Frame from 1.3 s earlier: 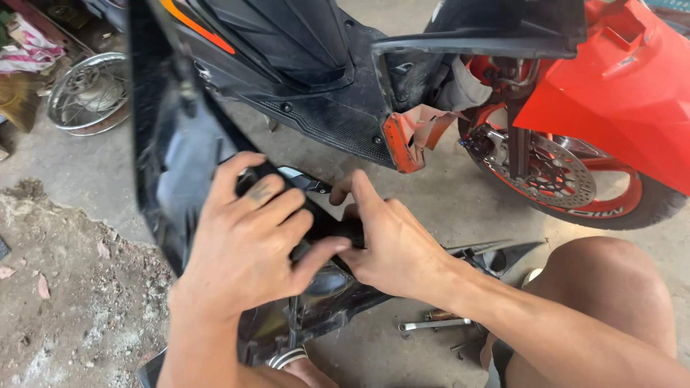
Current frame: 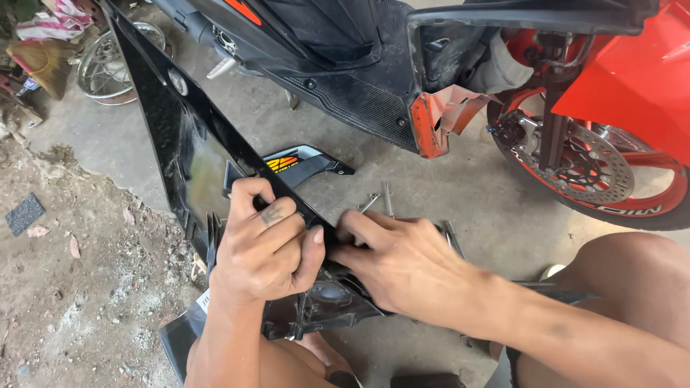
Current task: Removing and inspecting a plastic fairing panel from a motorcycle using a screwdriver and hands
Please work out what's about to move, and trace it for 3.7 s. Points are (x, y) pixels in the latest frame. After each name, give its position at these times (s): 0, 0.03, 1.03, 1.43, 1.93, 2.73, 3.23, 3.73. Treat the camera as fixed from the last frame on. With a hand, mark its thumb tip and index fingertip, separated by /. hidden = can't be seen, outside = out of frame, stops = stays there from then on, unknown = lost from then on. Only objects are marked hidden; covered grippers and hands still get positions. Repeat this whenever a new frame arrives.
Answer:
black plastic fairing panel: (243, 210) (244, 210) (246, 214) (241, 212) (242, 202) (252, 219) (240, 226) (249, 216)
left hand: (310, 216)/(302, 256) (313, 217)/(304, 255) (314, 218)/(302, 256) (306, 209)/(291, 252) (322, 182)/(307, 215) (369, 248)/(339, 254) (345, 219)/(328, 249) (345, 214)/(332, 241)
right hand: (350, 258)/(349, 258) (345, 255)/(347, 258) (350, 281)/(345, 276) (394, 303)/(406, 297) (378, 249)/(369, 230) (382, 267)/(370, 248) (363, 244)/(378, 246) (366, 250)/(390, 252)

